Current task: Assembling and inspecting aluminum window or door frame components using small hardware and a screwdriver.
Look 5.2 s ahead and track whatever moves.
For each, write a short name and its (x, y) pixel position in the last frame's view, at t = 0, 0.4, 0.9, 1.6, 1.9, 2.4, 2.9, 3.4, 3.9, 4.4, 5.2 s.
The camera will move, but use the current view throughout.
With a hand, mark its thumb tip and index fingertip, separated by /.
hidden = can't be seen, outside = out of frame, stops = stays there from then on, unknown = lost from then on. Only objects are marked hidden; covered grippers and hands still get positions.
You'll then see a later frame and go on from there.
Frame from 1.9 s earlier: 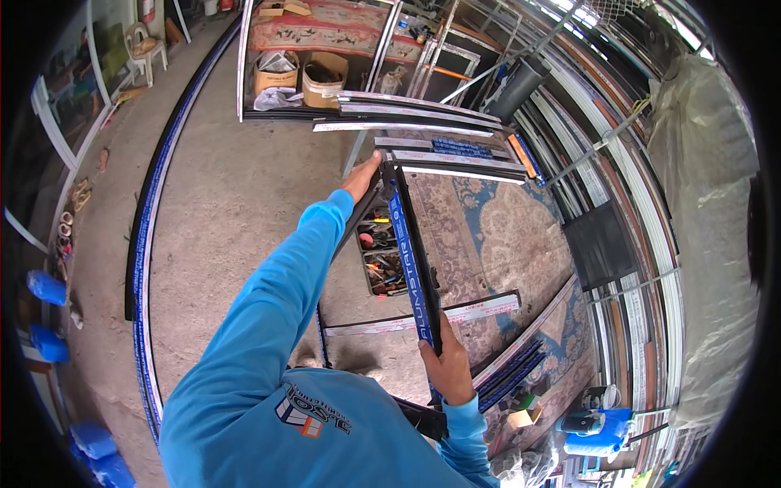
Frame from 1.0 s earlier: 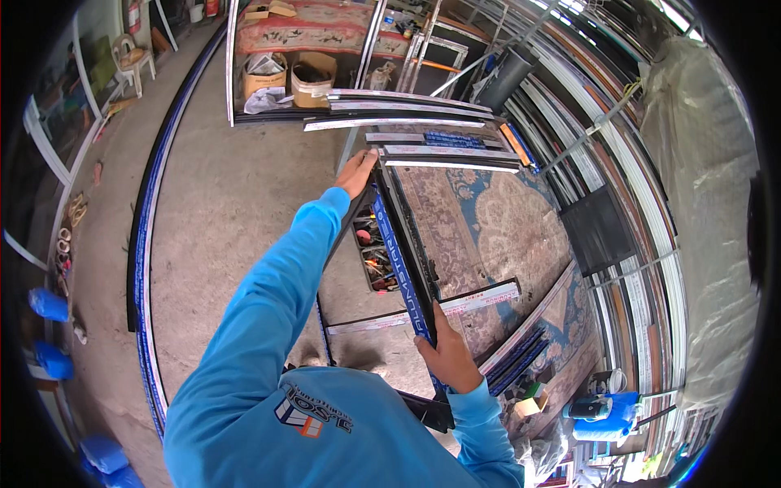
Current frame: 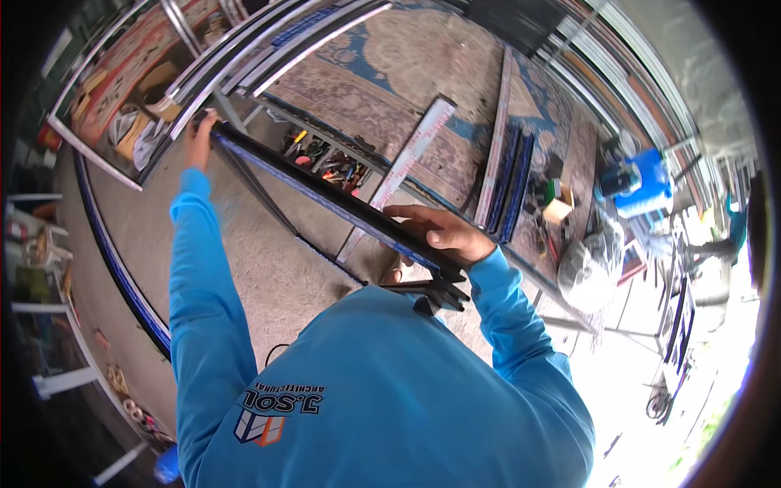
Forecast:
black aluminum frame with blue film: (320, 195) (330, 196) (346, 209) (352, 219) (352, 220) (348, 222) (349, 222) (349, 223) (349, 231) (320, 210) (339, 214)
left hand: (210, 115)/(210, 112) (215, 108)/(216, 107) (331, 185)/(326, 123) (362, 251)/(366, 220) (361, 251)/(366, 222) (357, 256)/(360, 223) (357, 255)/(359, 221) (359, 254)/(362, 224) (364, 264)/(366, 237) (388, 289)/(387, 267) (358, 169)/(350, 133)
right hand: (437, 237)/(390, 214) (450, 256)/(403, 220) (440, 265)/(397, 230) (484, 271)/(426, 249) (477, 280)/(429, 257) (468, 290)/(430, 261) (457, 279)/(432, 265) (452, 283)/(426, 277) (456, 286)/(423, 283) (437, 291)/(421, 280) (465, 309)/(442, 276)

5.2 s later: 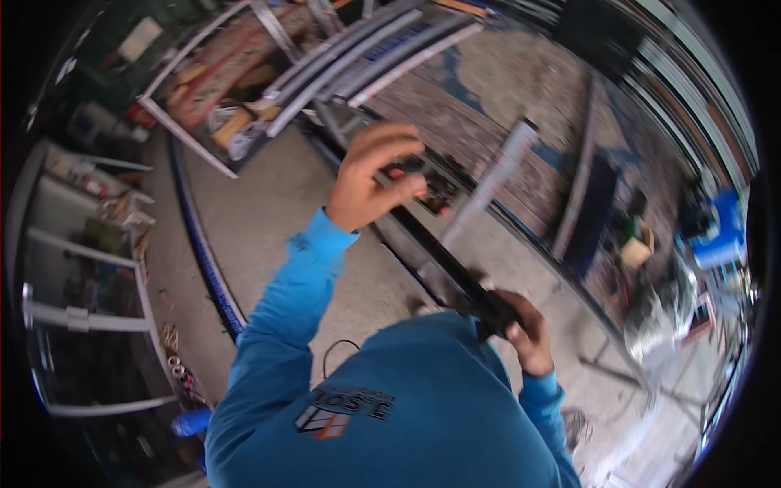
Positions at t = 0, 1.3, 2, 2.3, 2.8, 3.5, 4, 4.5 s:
black aluminum frame with blue film: (405, 222) (440, 199) (459, 194) (413, 209) (402, 228) (417, 202) (462, 173) (488, 157)
short aluminum profile with white film: (488, 189) (488, 189) (488, 189) (488, 189) (481, 179) (487, 174) (494, 172) (494, 172)
left hand: (421, 180)/(415, 147) (328, 91)/(330, 97) (337, 88)/(330, 92) (321, 102)/(317, 107) (306, 119)/(299, 121) (303, 119)/(289, 122) (333, 99)/(311, 105) (369, 69)/(349, 76)
right hand: (510, 328)/(497, 294) (544, 281)/(519, 262) (570, 260)/(544, 255) (581, 238)/(541, 247) (478, 167)/(486, 158) (486, 168)/(494, 160) (576, 221)/(545, 231) (588, 209)/(564, 216)

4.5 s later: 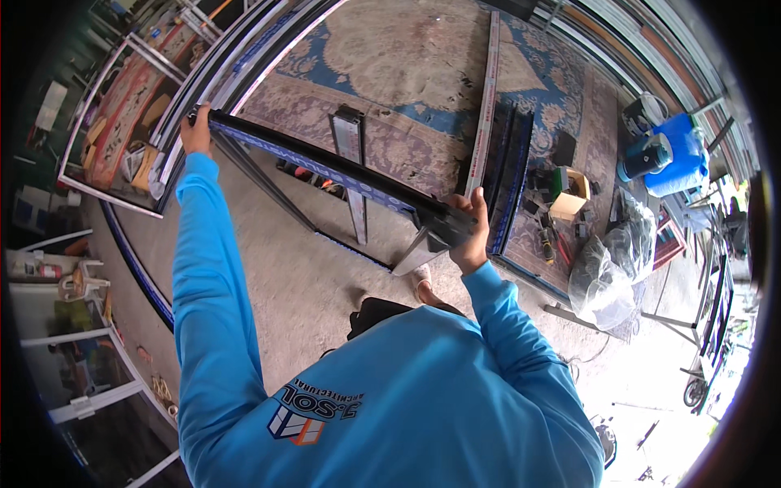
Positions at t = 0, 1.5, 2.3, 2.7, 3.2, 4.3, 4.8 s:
black aluminum frame with blue film: (327, 168) (376, 151) stops
yellow and black screwdriver: (544, 240) (544, 240) (541, 241) (535, 242) (538, 242) (553, 257) (551, 277)
left hand: (207, 102)/(198, 111) (326, 300)/(327, 301) (579, 204)/(576, 201) (546, 173)/(544, 173) (545, 178)/(544, 175) (572, 204)/(569, 216) (527, 278)/(518, 288)
right hand: (479, 191)/(449, 206) (519, 266)/(522, 262) (523, 258)/(533, 248) (515, 261)/(524, 252) (517, 260)/(526, 253) (539, 270)/(541, 267) (534, 291)/(530, 287)

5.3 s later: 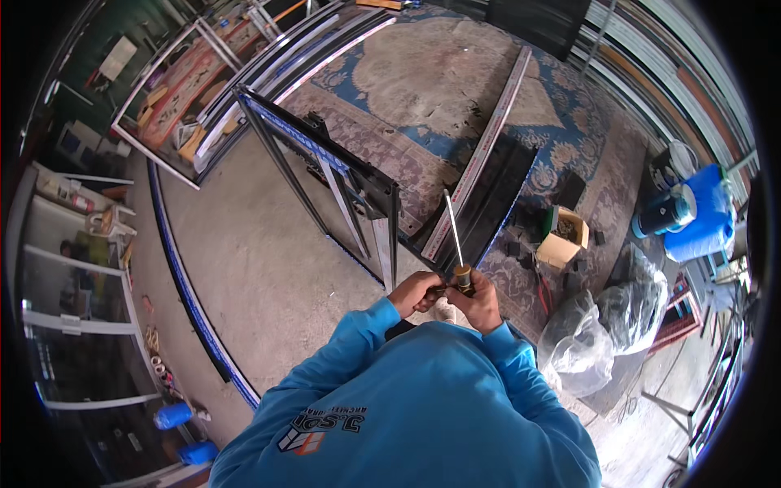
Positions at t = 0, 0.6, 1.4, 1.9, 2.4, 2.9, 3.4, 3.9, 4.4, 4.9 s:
yellow and black screwdriver: (460, 259) (451, 250) (494, 271) (494, 265) (492, 269) (481, 266) (475, 260) (466, 255) (461, 251) (457, 254)
small metal screw: hidden hidden (400, 228) (401, 230) (399, 233) (388, 213) (382, 209) (387, 212) (387, 210) hidden
left hand: (441, 277)/(441, 289) (428, 266)/(438, 261) (394, 222)/(403, 230) (389, 224)/(399, 228) (389, 229)/(399, 231) (381, 215)/(396, 212) (376, 212)/(392, 207) (387, 220)/(401, 215) (384, 214)/(396, 212) (329, 226)/(351, 226)
right hand: (449, 290)/(452, 281) (455, 275)/(459, 264) (501, 303)/(498, 276) (503, 297)/(498, 271) (503, 300)/(497, 273) (488, 299)/(487, 270) (481, 291)/(481, 262) (474, 283)/(473, 261) (474, 284)/(479, 248) (487, 291)/(488, 262)

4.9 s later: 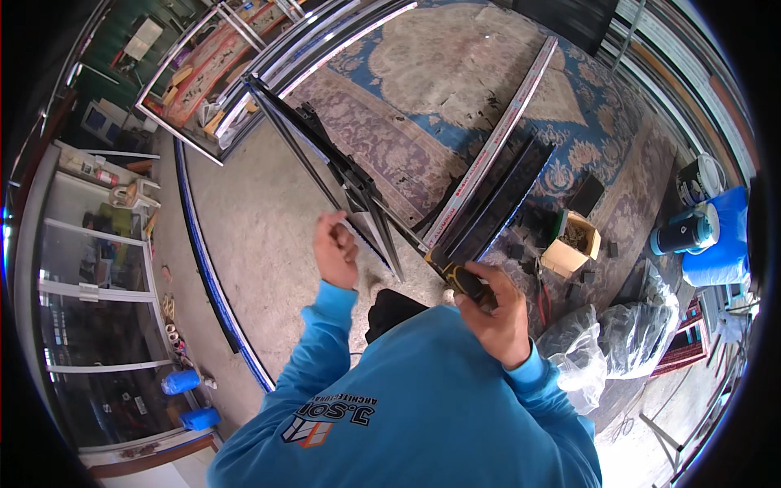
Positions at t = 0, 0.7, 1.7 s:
yellow and black screwdriver: (432, 259) (448, 257) (442, 266)
left hand: (320, 213)/(344, 214) (337, 146)/(362, 170) (332, 157)/(354, 186)
right hand: (465, 300)/(472, 268) (476, 296)/(492, 276) (483, 284)/(484, 280)

